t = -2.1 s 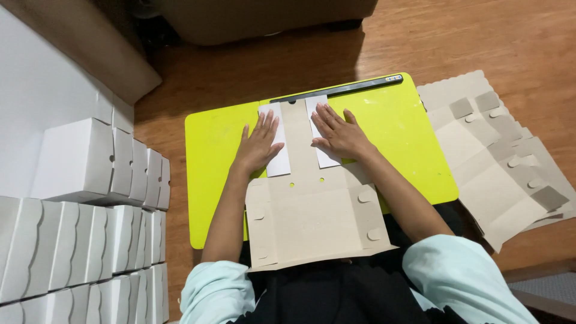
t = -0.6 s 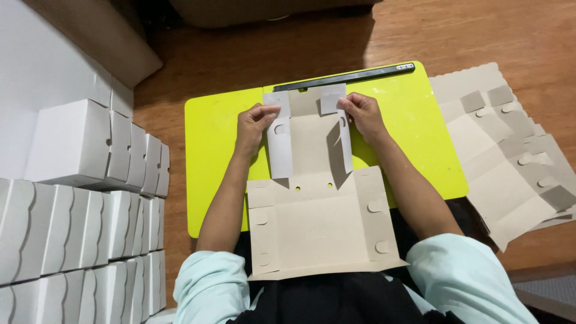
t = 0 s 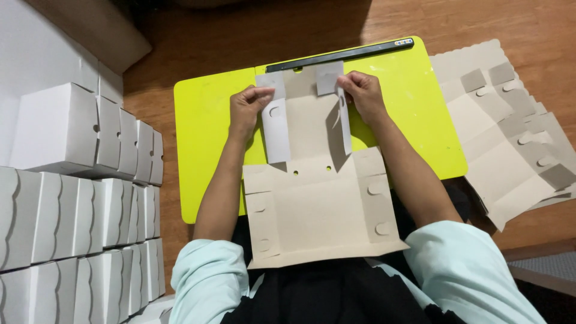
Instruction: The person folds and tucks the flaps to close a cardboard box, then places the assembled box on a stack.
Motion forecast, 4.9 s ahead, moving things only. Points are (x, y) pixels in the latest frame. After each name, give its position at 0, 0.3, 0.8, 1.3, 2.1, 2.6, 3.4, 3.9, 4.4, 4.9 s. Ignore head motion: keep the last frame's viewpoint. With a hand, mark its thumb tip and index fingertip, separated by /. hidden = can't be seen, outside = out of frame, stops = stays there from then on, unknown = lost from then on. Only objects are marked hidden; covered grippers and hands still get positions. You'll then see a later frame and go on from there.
white and beige cardboard box blank: (313, 174) (308, 156) (309, 151) (305, 148) (297, 130) (295, 114) (303, 95) (304, 99) (299, 93) (290, 85)
left hand: (274, 97)/(275, 88) (250, 83)/(250, 74) (260, 92)/(234, 59) (261, 96)/(254, 99) (254, 97)/(245, 97) (243, 86)/(235, 88) (241, 89)/(251, 80) (272, 103)/(277, 96) (268, 104)/(270, 98) (251, 87)/(259, 85)
right hand: (340, 77)/(340, 87) (332, 87)/(329, 71) (336, 86)/(346, 90) (334, 94)/(338, 95) (351, 72)/(338, 81) (353, 83)/(343, 86) (334, 96)/(330, 72) (334, 94)/(331, 76) (338, 82)/(331, 76) (337, 100)/(332, 83)

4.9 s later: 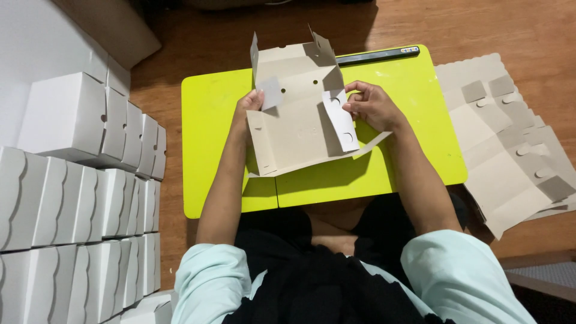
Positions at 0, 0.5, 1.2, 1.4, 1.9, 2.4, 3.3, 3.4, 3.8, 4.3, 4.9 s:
white and beige cardboard box blank: (301, 91) (308, 82) (289, 72) (273, 64) (266, 63) (283, 62) (298, 62) (300, 62) (304, 58) (305, 59) (300, 62)
left hand: (263, 92)/(271, 90) (280, 102)/(284, 92) (270, 95)/(264, 85) (256, 90)/(250, 81) (254, 90)/(246, 81) (265, 84)/(261, 75) (264, 146)/(258, 125) (271, 144)/(265, 137) (290, 147)/(288, 131) (296, 142)/(292, 127) (243, 85)/(238, 82)
right hand: (345, 108)/(341, 91) (351, 99)/(350, 83) (357, 92)/(344, 99) (377, 79)/(354, 92) (347, 106)/(350, 77) (337, 108)/(333, 100) (340, 130)/(323, 116) (342, 137)/(331, 121) (339, 138)/(331, 121) (328, 138)/(328, 124) (330, 142)/(327, 131)

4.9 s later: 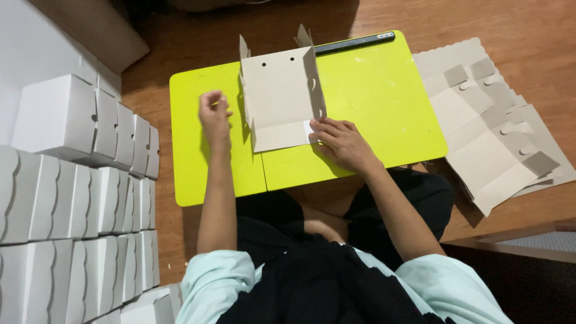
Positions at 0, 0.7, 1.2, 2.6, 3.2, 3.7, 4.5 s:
white and beige cardboard box blank: (279, 71) (289, 93) stops
left hand: (223, 97)/(219, 94) (277, 151)/(273, 128) (302, 172)/(284, 138) (286, 189)/(293, 143) stops
right hand: (314, 149)/(311, 139) (324, 183)/(319, 172) (321, 184)/(315, 165) (316, 186)/(314, 160) (324, 187)/(321, 161) (342, 174)/(345, 148) (300, 165)/(312, 132)

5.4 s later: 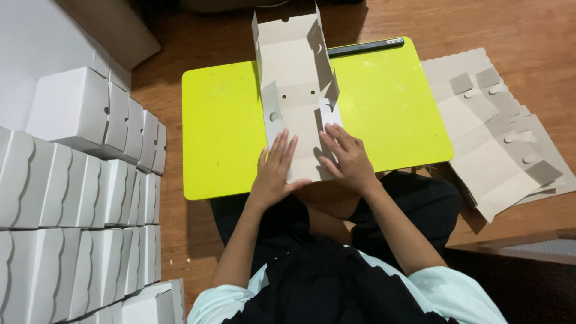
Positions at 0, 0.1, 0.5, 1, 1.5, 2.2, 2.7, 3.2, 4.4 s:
white and beige cardboard box blank: (299, 97) (300, 96) (301, 94) (303, 97) (301, 98) (299, 92) (301, 78) (300, 81) (301, 93)
left hand: (311, 183)/(296, 138) (304, 169)/(287, 133) (267, 163)/(255, 133) (287, 170)/(286, 151) (278, 161)/(274, 142) (289, 159)/(294, 147) (264, 137)/(273, 127) (260, 138)/(268, 126) (268, 156)/(269, 156)
right hand: (320, 159)/(318, 133) (326, 153)/(323, 130) (368, 139)/(364, 124) (354, 158)/(351, 142) (335, 163)/(340, 135) (349, 119)/(339, 116) (355, 104)/(348, 101) (354, 108)/(348, 105) (287, 145)/(271, 134)

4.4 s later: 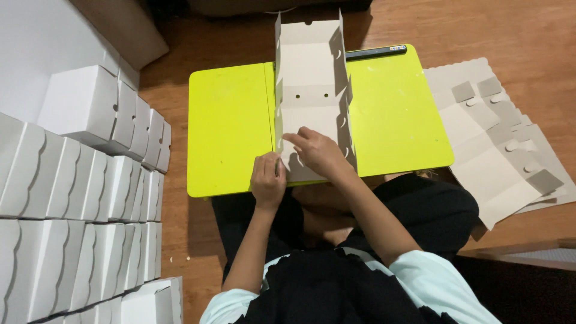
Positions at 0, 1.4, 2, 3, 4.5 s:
white and beige cardboard box blank: (312, 98) (322, 95) (326, 89) (327, 88) (314, 81)
left hand: (278, 158)/(279, 158) (286, 146)/(281, 132) (309, 161)/(296, 122) (302, 144)/(299, 143) (308, 135)/(290, 111)
right hand: (297, 148)/(281, 137) (348, 118)/(356, 93) (378, 129)/(366, 112) (376, 126)/(367, 112) (369, 129)/(363, 113)

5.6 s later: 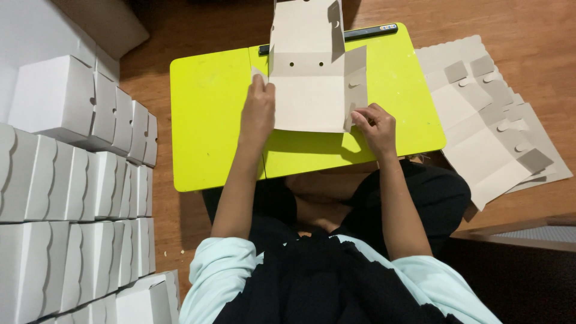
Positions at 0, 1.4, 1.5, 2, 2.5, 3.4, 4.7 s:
white and beige cardboard box blank: (307, 67) (309, 67) (309, 65) (293, 59) (299, 59) stops
left hand: (262, 98)/(269, 92) (349, 116)/(342, 117) (346, 115)/(340, 118) (334, 112)/(329, 117) (335, 114)/(329, 117) (343, 117)/(333, 119) (335, 114)/(332, 111)
right hand: (352, 111)/(352, 113) (357, 113)/(361, 96) (355, 110)/(366, 87) (343, 112)/(355, 87) (342, 114)/(353, 94) (334, 116)/(348, 95) (336, 112)/(343, 110)

